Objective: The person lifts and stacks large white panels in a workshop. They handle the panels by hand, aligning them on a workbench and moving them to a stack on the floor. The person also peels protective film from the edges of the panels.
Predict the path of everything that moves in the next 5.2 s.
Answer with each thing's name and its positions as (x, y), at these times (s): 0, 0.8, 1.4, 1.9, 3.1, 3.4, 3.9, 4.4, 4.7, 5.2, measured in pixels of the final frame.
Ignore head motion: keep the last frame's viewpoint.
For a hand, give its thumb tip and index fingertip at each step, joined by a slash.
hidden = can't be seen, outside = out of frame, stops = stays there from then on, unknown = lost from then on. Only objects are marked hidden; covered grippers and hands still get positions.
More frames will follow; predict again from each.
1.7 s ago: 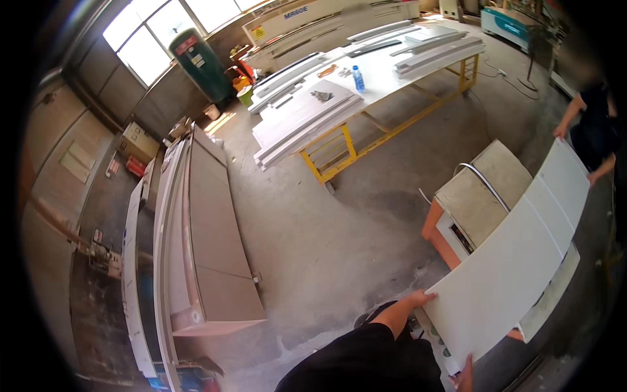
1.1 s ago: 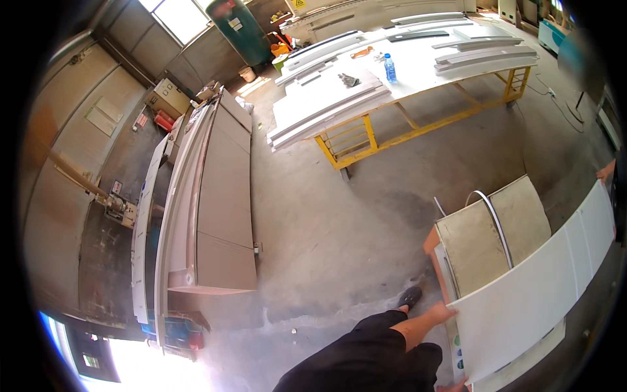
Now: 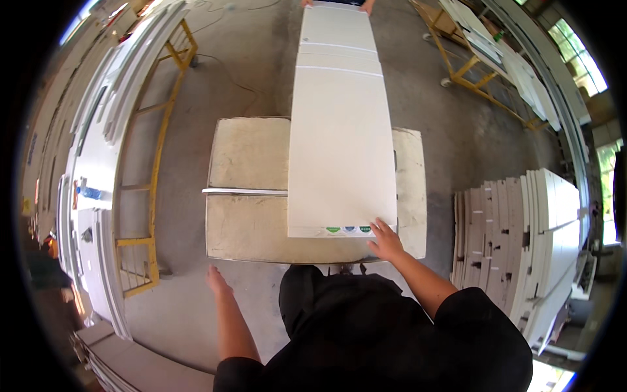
white plastic strap: (247, 191) (246, 185) (375, 206) (386, 192) (362, 207) (349, 202) (340, 203) stops
left hand: (211, 265)/(213, 265) (207, 167)/(209, 159) (246, 170)/(256, 156) (233, 131)/(239, 113) (333, 199)/(337, 192) (303, 193)/(287, 179) (271, 230)/(270, 231) (283, 225)/(281, 225) (286, 222)/(280, 220) (289, 217)/(283, 214)
right hand: (370, 244)/(374, 226) (372, 251)/(376, 239) (429, 225)/(427, 225) (436, 212)/(431, 213) (395, 203)/(394, 199) (403, 204)/(403, 199) (387, 218)/(394, 211) (386, 221)/(393, 216) (385, 217)/(391, 213) (386, 211)/(392, 209)

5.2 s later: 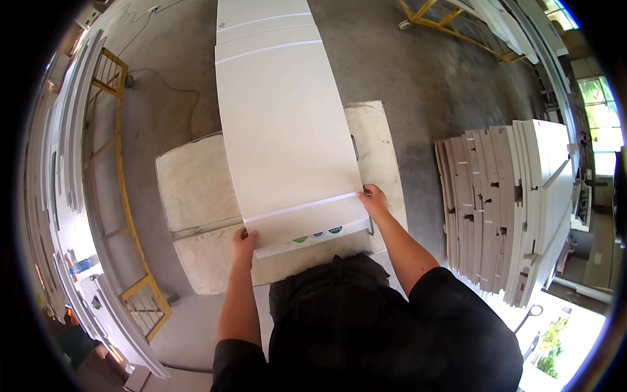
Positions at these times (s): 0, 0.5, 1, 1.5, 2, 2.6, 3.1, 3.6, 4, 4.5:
long white panel bundle: (279, 98) (277, 97) (275, 93) (283, 75) (321, 74) (453, 107) (524, 129) (529, 129) (534, 124) (535, 134)
white plastic strap: (302, 206) (302, 206) (298, 207) (304, 213) (306, 246) (446, 267) (509, 250) (543, 197) (551, 159) (549, 139)
left hand: (254, 232)/(249, 228) (257, 234)/(250, 232) (258, 233)/(249, 233) (255, 219)/(247, 218) (217, 231)/(219, 226) (355, 233)/(339, 226) (488, 200)/(472, 196) (508, 135)/(496, 135) (513, 92)/(504, 93) (523, 99)/(515, 95)
right hand: (358, 193)/(364, 187) (357, 195)/(363, 190) (355, 195)/(361, 193) (354, 217)/(355, 217) (351, 266)/(348, 258) (454, 272)/(437, 266) (493, 246)/(478, 242) (528, 212)/(519, 207) (531, 183)/(524, 175) (525, 177)/(517, 171)

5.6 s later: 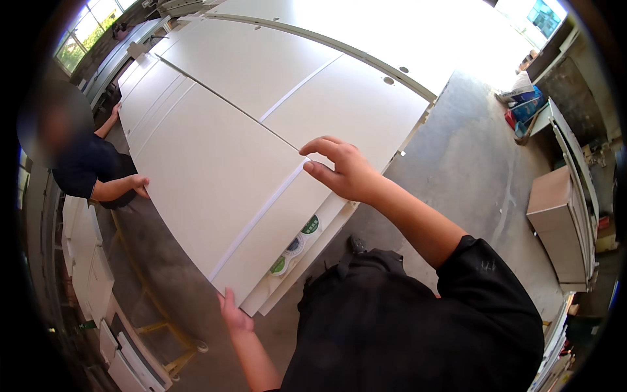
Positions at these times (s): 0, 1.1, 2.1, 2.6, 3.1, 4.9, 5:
long white panel bundle: (206, 162) (201, 133) (191, 144) (188, 145) (127, 107) stops
white plastic strap: (257, 220) (271, 213) (270, 217) (265, 214) (271, 214) stops
left hand: (227, 288)/(222, 276) (221, 283)/(235, 267) (229, 277)/(242, 260) (223, 273)/(235, 257) (262, 313)/(267, 300) (265, 362)/(266, 363) (254, 364)/(257, 364)
right hand: (308, 169)/(307, 158) (317, 232)/(316, 215) (320, 263)/(312, 230) (315, 261)/(306, 230) (344, 230)/(333, 206) (204, 388)/(203, 381) (193, 381)/(197, 374)

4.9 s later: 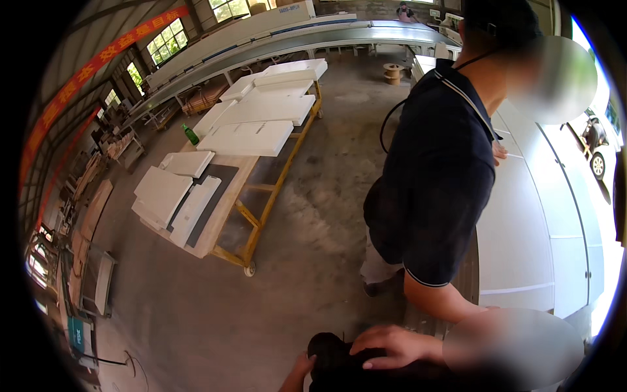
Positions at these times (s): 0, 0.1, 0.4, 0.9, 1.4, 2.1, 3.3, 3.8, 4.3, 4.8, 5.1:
left hand: (318, 354)/(310, 353) (305, 345)/(301, 345) (277, 313)/(278, 314) (273, 240)/(275, 244) (295, 167)/(295, 172) (371, 86)/(373, 88) (453, 71)/(455, 73) (452, 69)/(456, 71) (453, 70)/(456, 71) (471, 85)/(468, 90) (474, 91)/(475, 93)
right hand: (373, 361)/(366, 350) (335, 336)/(332, 329) (330, 291)/(340, 285) (318, 241)/(326, 249) (346, 147)/(350, 152) (398, 92)/(401, 94) (440, 78)/(448, 81) (440, 77)/(448, 81) (441, 78)/(449, 80) (446, 81)/(449, 81) (448, 80)/(450, 81)

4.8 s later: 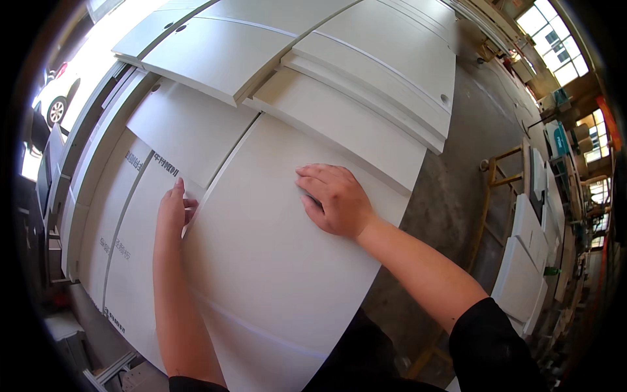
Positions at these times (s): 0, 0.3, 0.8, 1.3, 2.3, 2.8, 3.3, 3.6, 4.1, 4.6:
left hand: (181, 181)/(189, 194) (186, 166)/(179, 176) (234, 103)/(231, 87) (259, 91)/(264, 74) (252, 333)/(220, 310) (251, 350)/(219, 335) (249, 349)/(216, 336) (244, 349)/(212, 336) (250, 344)/(217, 338) (245, 348)/(214, 342)
right hand: (309, 199)/(304, 185) (304, 192)/(301, 186) (307, 192)/(303, 184) (313, 194)/(307, 186) (319, 175)/(315, 166) (315, 189)/(313, 166) (333, 308)/(331, 283) (349, 314)/(345, 289) (429, 295)/(432, 292) (399, 312)/(399, 305)

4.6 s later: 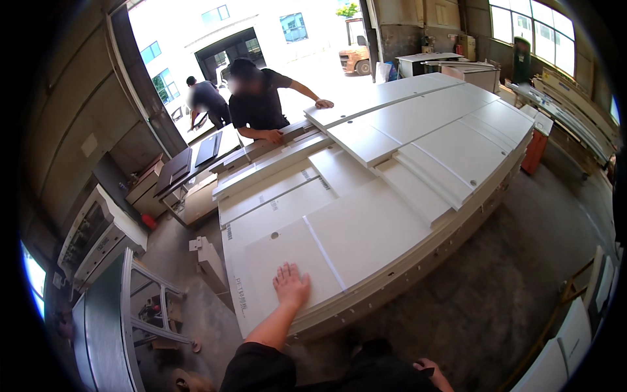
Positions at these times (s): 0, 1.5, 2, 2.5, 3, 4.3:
left hand: (305, 275)/(291, 264) (403, 332)/(400, 328) (372, 389)/(372, 381) (300, 372)/(298, 366) (379, 365)/(379, 362) unknown
right hand: (414, 365)/(418, 362) outside outside outside outside unknown

